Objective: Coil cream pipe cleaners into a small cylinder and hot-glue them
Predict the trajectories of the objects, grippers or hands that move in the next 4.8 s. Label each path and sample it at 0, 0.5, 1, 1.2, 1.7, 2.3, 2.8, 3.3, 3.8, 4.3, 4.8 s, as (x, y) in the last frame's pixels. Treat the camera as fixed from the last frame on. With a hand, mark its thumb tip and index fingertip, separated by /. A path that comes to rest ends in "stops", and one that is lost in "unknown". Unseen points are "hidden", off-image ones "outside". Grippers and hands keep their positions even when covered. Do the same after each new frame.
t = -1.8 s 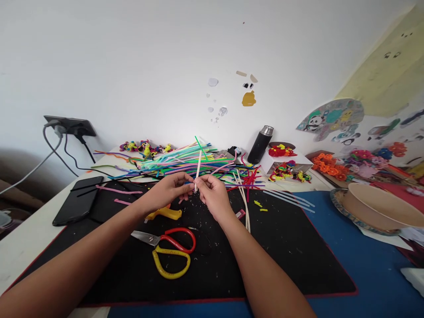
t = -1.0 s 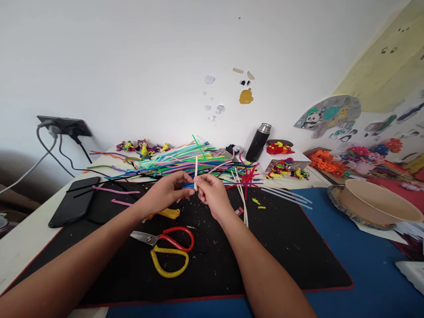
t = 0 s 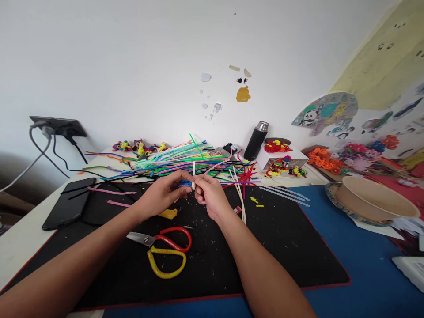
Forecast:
cream pipe cleaner coil on a blue-purple core: (191, 185) (189, 180) (186, 176) (183, 172) (184, 173) (185, 176) (186, 180) (185, 180) (184, 179) (185, 180) (186, 186)
left hand: (192, 188)/(193, 183) (190, 181)/(189, 177) (186, 174)/(184, 172) (183, 171)/(181, 169) (187, 173)/(183, 171) (183, 179)/(183, 174) (181, 181)/(185, 179) (181, 182)/(185, 181) (179, 182)/(184, 179) (180, 182)/(184, 178) (186, 189)/(187, 188)
right hand: (193, 177)/(195, 183) (197, 170)/(198, 175) (188, 175)/(188, 182) (186, 180)/(186, 185) (183, 183)/(184, 189) (180, 184)/(184, 190) (182, 183)/(186, 191) (183, 181)/(184, 190) (176, 187)/(182, 190) (185, 183)/(187, 189) (189, 180)/(191, 187)

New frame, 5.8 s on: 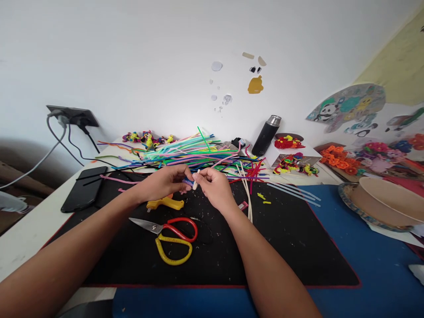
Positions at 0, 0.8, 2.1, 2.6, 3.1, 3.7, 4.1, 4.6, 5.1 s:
cream pipe cleaner coil on a blue-purple core: (193, 184) (195, 181) (194, 169) stops
left hand: (192, 187)/(191, 183) (197, 185)/(199, 179) (194, 170)/(194, 169) (198, 174)/(196, 172) (197, 170)/(195, 168) (198, 171)/(196, 170) (196, 180)/(197, 169) stops

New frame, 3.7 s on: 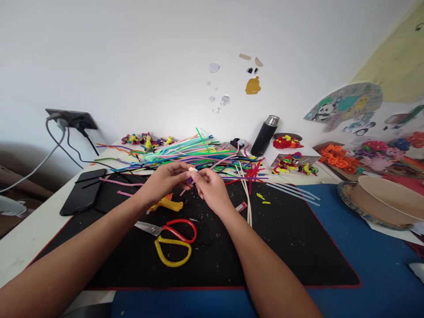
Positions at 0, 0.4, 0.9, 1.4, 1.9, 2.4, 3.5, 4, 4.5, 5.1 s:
left hand: (196, 172)/(195, 171) (194, 182)/(196, 170) (196, 182)/(199, 166) (196, 181)/(199, 168) (194, 173)/(195, 167) (195, 171)/(194, 166) (194, 177)/(190, 171) (198, 178)/(191, 175) (199, 182)/(194, 177) (193, 173)/(185, 168)

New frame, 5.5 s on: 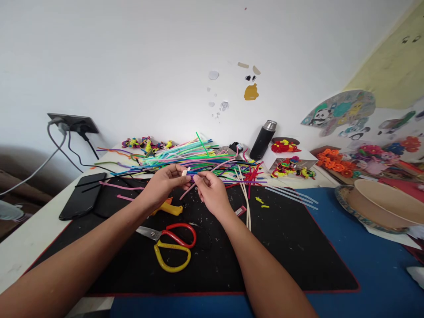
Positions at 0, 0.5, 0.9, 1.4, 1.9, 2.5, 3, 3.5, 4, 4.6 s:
cream pipe cleaner coil on a blue-purple core: (187, 175) (188, 178) (189, 184) (190, 189) (188, 186) (168, 163) (156, 151) (175, 176) (184, 175) (189, 180)
yellow hot glue gun: (166, 208) (166, 208) (166, 208) (166, 208) (166, 208) (160, 204) (166, 197) (194, 175) (198, 169) (199, 172)
left hand: (195, 178)/(186, 174) (196, 184)/(185, 180) (196, 188)/(188, 186) (195, 193)/(187, 190) (193, 191)/(184, 187) (177, 167)/(167, 164) (163, 154)/(155, 155) (178, 183)/(173, 178) (191, 179)/(183, 176) (196, 185)/(188, 180)
right hand: (193, 176)/(193, 179) (196, 176)/(196, 176) (193, 180)/(192, 181) (195, 183)/(193, 186) (192, 183)/(191, 184) (161, 216)/(166, 201) (168, 201)/(175, 201) (195, 175)/(201, 179) (199, 171)/(200, 172) (199, 173)/(197, 175)

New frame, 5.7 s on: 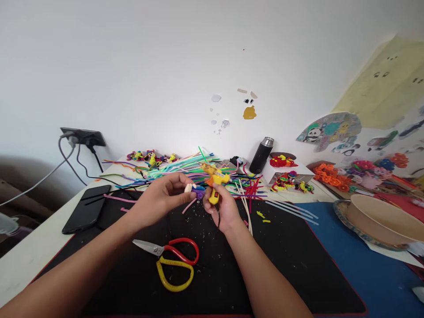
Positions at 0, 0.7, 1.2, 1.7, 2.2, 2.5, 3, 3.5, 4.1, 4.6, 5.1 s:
cream pipe cleaner coil on a blue-purple core: (193, 190) (181, 175) (182, 176) (182, 176) (182, 176) (181, 176) (180, 174) (181, 175) (180, 174) (179, 173) (169, 166)
yellow hot glue gun: (216, 179) (209, 185) (209, 186) (208, 187) (209, 187) (207, 187) (207, 187) (208, 187) (207, 187) (207, 186) (186, 203)
left hand: (200, 195)/(191, 190) (188, 178)/(179, 176) (190, 179)/(180, 176) (188, 179)/(180, 176) (186, 178)/(179, 176) (186, 178)/(178, 176) (185, 176)/(177, 175) (185, 176)/(178, 175) (185, 176)/(177, 175) (180, 174)/(174, 172) (176, 168)/(166, 168)
right hand: (213, 183)/(209, 187) (207, 184)/(197, 198) (203, 186)/(196, 204) (203, 186)/(198, 206) (203, 186)/(200, 207) (202, 187)/(200, 208) (199, 188)/(199, 209) (201, 187)/(201, 208) (199, 188)/(199, 208) (199, 187)/(197, 206) unknown

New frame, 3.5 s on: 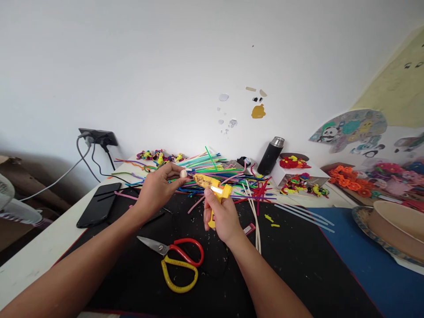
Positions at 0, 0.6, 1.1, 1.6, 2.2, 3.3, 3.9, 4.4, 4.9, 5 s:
cream pipe cleaner coil on a blue-purple core: (187, 174) (186, 173) (185, 172) (175, 165) (185, 176) (198, 192) stops
yellow hot glue gun: (213, 187) (212, 187) (211, 187) (192, 202) (173, 217) (176, 223) stops
left hand: (191, 176)/(183, 175) (191, 175)/(183, 175) (185, 174)/(180, 172) (181, 167)/(172, 167) (189, 180)/(181, 178) (204, 198)/(195, 196) (202, 191)/(195, 198) (202, 189)/(199, 198) (201, 194)/(200, 198) (201, 195)/(200, 198)

